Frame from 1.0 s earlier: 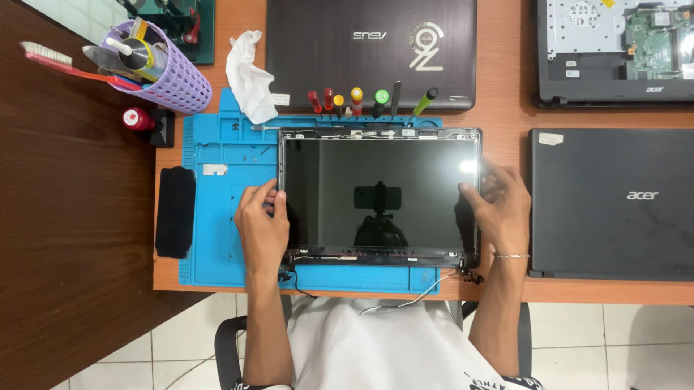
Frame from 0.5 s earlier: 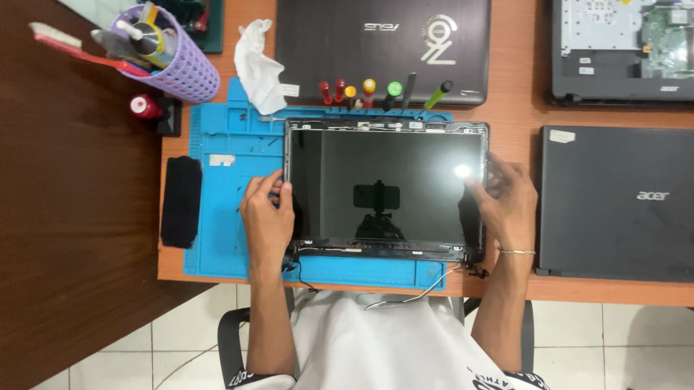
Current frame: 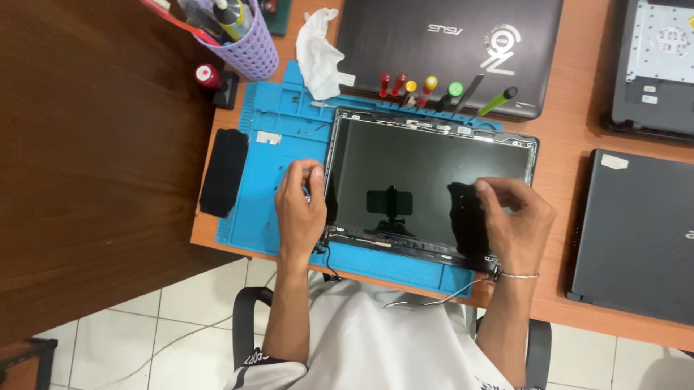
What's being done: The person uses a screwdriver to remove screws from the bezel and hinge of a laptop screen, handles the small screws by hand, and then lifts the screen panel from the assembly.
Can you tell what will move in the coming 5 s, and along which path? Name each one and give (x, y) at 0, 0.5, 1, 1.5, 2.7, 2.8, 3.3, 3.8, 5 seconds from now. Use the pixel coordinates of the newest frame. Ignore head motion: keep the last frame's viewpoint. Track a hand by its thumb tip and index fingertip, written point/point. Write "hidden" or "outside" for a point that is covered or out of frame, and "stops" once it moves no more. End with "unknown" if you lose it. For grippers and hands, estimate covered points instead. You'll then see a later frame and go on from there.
red toothbrush with white bristles: (182, 24) (182, 24) (182, 24) (182, 24) (162, 35) (165, 44) (320, 135) (358, 136) (370, 121)
left hand: (317, 170)/(318, 172) (322, 185)/(324, 187) (289, 179)/(294, 190) (287, 139)/(281, 123) (163, 31)/(155, 31) (168, 37)/(161, 37) (335, 127)/(337, 122) (359, 145)/(364, 131) (383, 124)/(382, 120)
right hand: (481, 184)/(485, 178) (423, 186)/(427, 186) (371, 180)/(373, 156) (341, 149)/(343, 118) (325, 124)/(321, 90) (336, 126)/(335, 95) (408, 166)/(414, 131) (436, 166)/(441, 128) (438, 169)/(444, 130)

